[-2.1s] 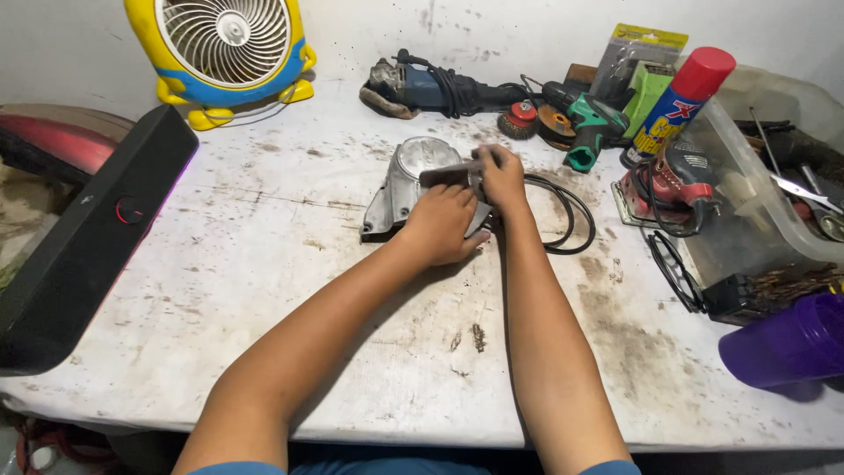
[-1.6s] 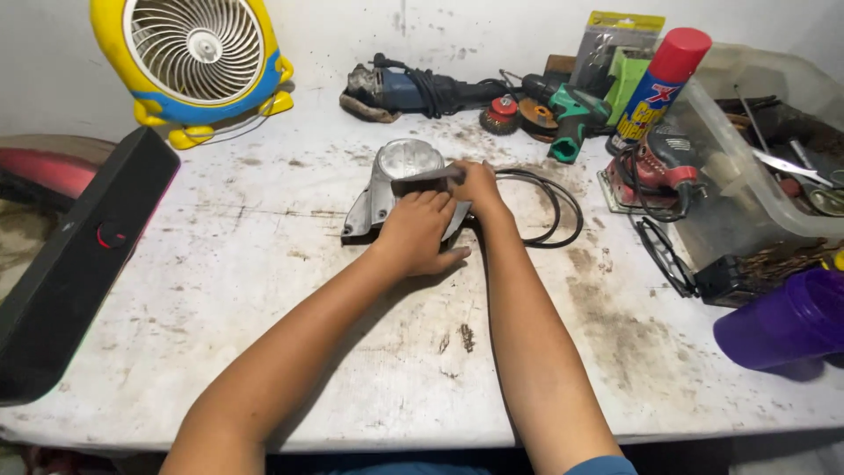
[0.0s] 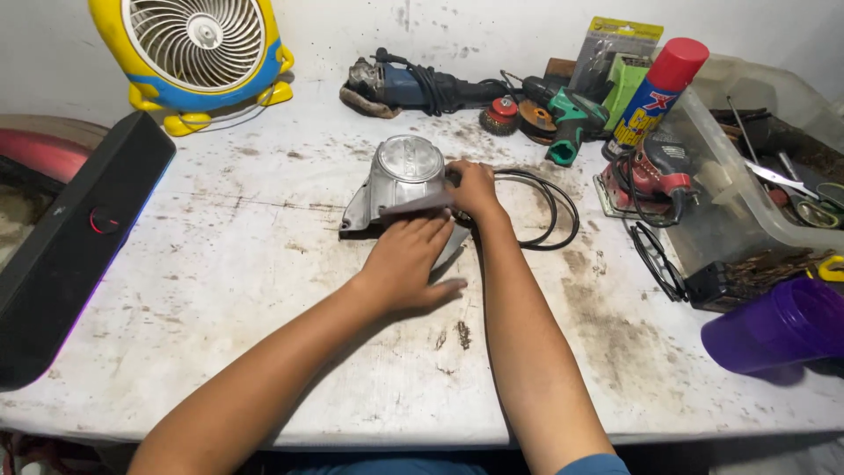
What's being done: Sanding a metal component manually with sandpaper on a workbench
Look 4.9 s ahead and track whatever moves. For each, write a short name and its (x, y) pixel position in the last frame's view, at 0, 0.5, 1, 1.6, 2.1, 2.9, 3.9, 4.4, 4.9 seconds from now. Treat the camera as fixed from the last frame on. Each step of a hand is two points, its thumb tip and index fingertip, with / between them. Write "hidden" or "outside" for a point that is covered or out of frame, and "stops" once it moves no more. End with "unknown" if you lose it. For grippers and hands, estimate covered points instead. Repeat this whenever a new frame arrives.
dark brown sandpaper sheet: (419, 206) (424, 194) (423, 182) (418, 189) (418, 194) (419, 184) (417, 203) (417, 199) (422, 191)
left hand: (462, 290)/(451, 222) (468, 267)/(453, 209) (461, 256)/(450, 193) (459, 271)/(447, 203) (461, 274)/(449, 206) (467, 260)/(449, 197) (464, 282)/(449, 214) (465, 277)/(449, 211) (470, 266)/(451, 205)
right hand: (445, 186)/(445, 172) (444, 186)/(443, 171) (448, 185)/(447, 167) (445, 182)/(443, 170) (456, 178)/(436, 138) (456, 178)/(436, 143) (446, 180)/(436, 140) (449, 176)/(437, 139) (454, 161)/(435, 141)

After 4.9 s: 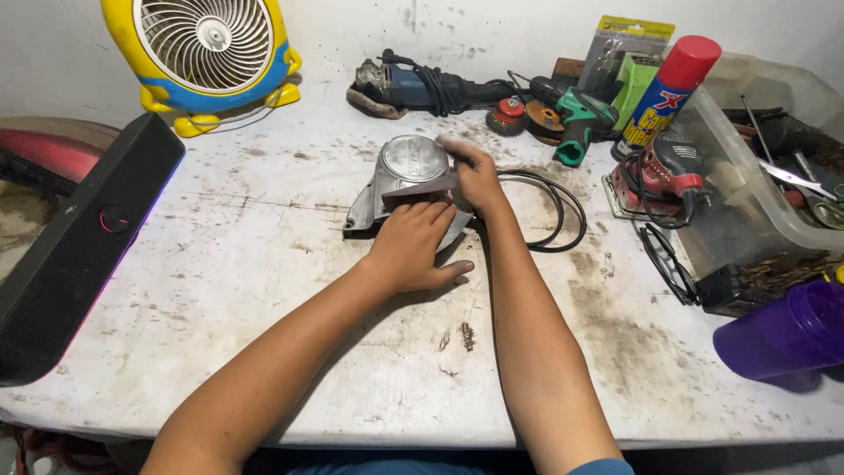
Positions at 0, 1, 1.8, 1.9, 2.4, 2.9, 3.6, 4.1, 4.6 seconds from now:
left hand: (473, 268)/(454, 205) (465, 286)/(451, 216) (466, 289)/(451, 216) (464, 285)/(451, 213) (466, 280)/(453, 214) (464, 271)/(455, 207) (466, 279)/(454, 209) (465, 282)/(451, 211) (466, 288)/(451, 218)

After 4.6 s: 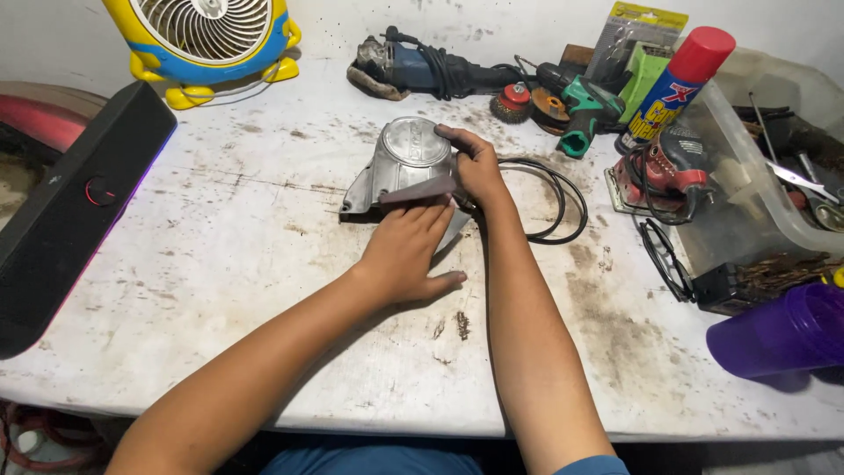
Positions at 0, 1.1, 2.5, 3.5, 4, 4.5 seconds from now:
dark brown sandpaper sheet: (421, 193) (420, 175) (307, 171) (373, 177) (382, 171) (381, 168)
left hand: (462, 280)/(450, 207) (468, 254)/(452, 187) (346, 206)/(360, 164) (407, 212)/(422, 174) (458, 232)/(425, 175) (464, 241)/(429, 173)

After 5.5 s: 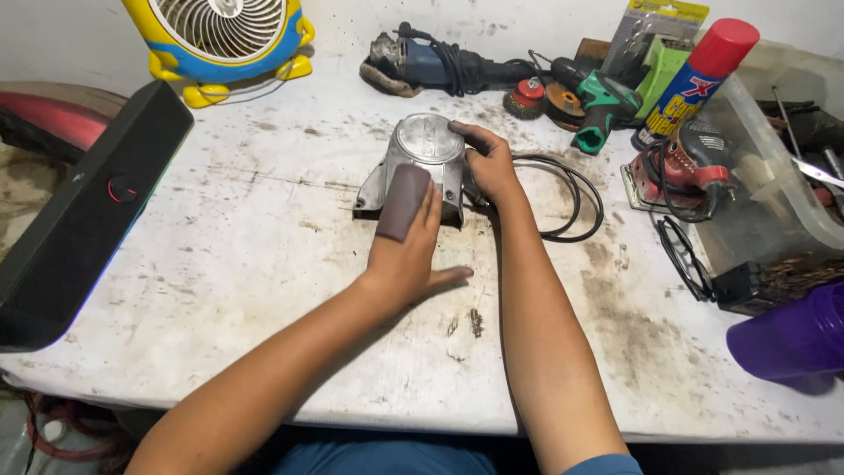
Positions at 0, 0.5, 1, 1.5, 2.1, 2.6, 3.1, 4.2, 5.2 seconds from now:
dark brown sandpaper sheet: (404, 202) (397, 194) (400, 169) (394, 166) (391, 181) (394, 192) (398, 180) (406, 192) (401, 169)
left hand: (470, 278)/(438, 194) (466, 265)/(438, 188) (468, 244)/(438, 167) (465, 236)/(426, 163) (460, 265)/(419, 177) (457, 275)/(418, 183) (461, 266)/(428, 181) (471, 278)/(440, 185) (472, 245)/(438, 166)

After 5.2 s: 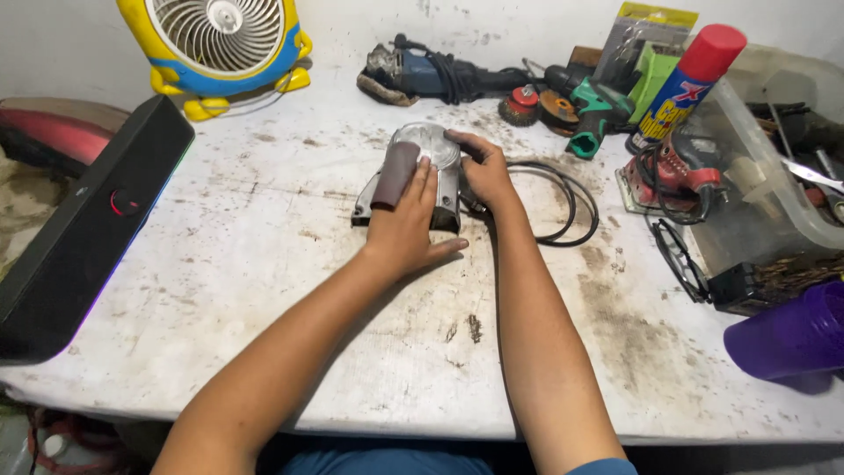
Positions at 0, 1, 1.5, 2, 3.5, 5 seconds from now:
dark brown sandpaper sheet: (394, 175) (400, 188) (393, 194) (380, 202) (400, 181) (402, 202)
left hand: (465, 250)/(432, 172) (469, 263)/(434, 179) (468, 267)/(429, 183) (445, 279)/(416, 188) (461, 255)/(437, 168) (461, 278)/(439, 186)

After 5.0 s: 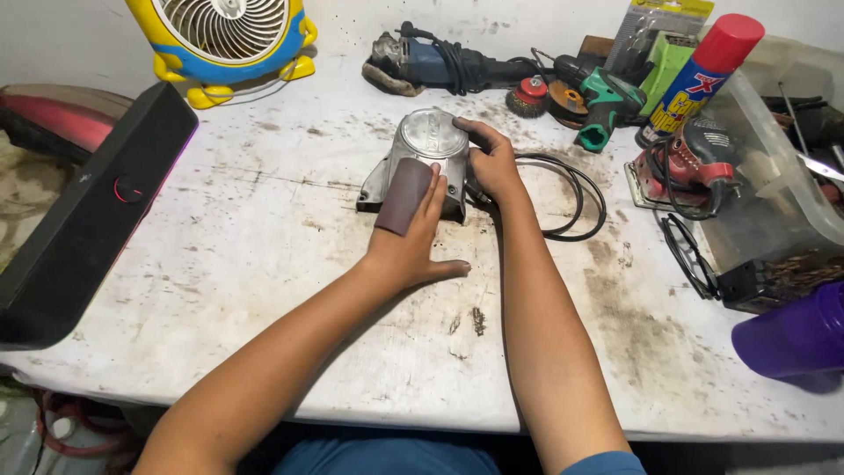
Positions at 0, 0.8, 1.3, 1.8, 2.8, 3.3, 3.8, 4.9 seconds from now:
dark brown sandpaper sheet: (404, 197) (374, 177) (308, 164) (348, 168) (365, 180) (354, 161) (353, 162) (378, 182)
left hand: (463, 274)/(442, 181) (445, 231)/(415, 160) (361, 175)/(362, 161) (434, 190)/(396, 152) (462, 236)/(401, 168) (443, 201)/(395, 148) (448, 203)/(397, 150) (470, 243)/(419, 176)

